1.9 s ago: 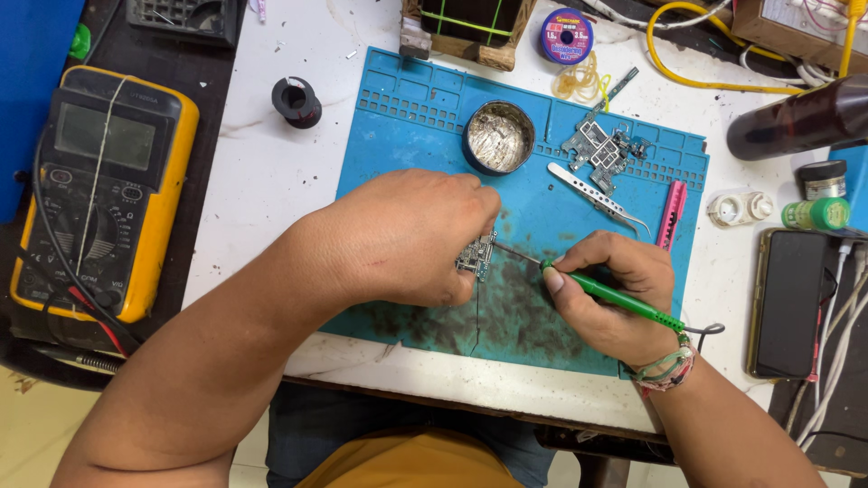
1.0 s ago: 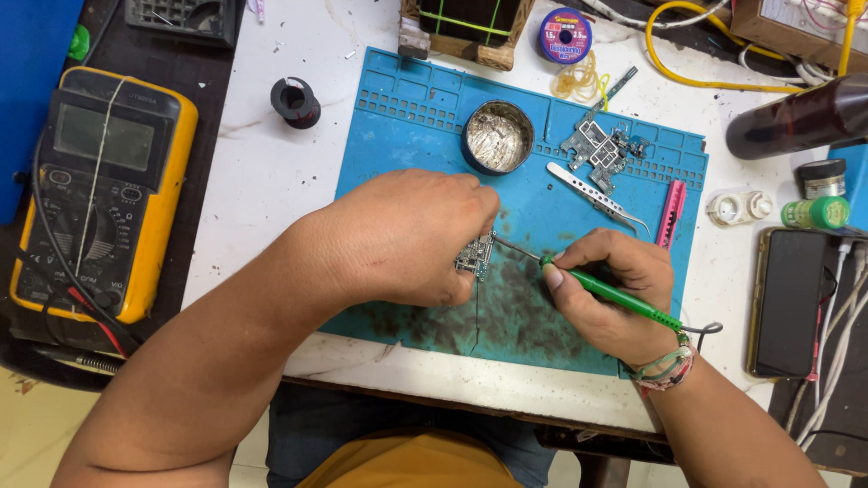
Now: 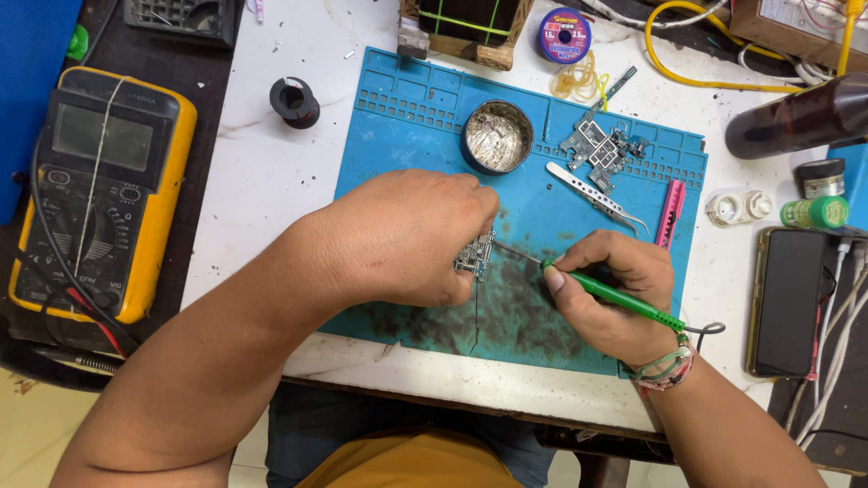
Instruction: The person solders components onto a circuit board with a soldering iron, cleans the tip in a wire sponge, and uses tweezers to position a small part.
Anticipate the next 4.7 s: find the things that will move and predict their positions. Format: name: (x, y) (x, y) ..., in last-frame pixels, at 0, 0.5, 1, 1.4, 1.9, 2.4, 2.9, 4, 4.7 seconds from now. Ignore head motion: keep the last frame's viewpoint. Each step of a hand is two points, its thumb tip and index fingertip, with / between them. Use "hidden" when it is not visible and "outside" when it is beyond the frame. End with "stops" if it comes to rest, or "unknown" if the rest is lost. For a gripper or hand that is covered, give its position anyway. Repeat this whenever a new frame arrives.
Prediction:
right hand: (556, 274)/(565, 272) (555, 272)/(565, 270) (553, 275)/(564, 273) (552, 278)/(564, 277) (571, 263)/(577, 263) (567, 272)/(575, 264) (562, 276)/(573, 277) stops

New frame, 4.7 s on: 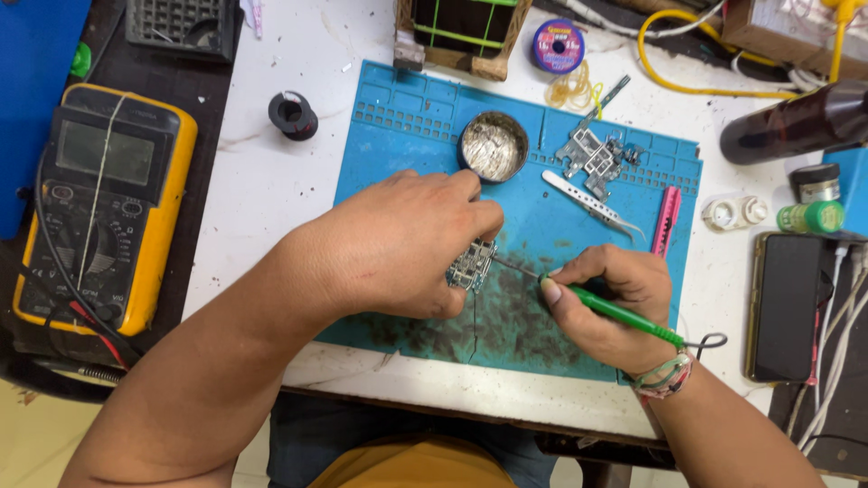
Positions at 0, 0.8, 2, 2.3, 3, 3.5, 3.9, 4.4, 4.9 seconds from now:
right hand: (553, 283)/(564, 283) (556, 283)/(567, 284) (557, 281)/(568, 282) (555, 282)/(566, 283) (554, 286)/(566, 287) (554, 288)/(565, 289) (554, 290)/(566, 292) (553, 297)/(565, 300) (552, 297)/(566, 300)

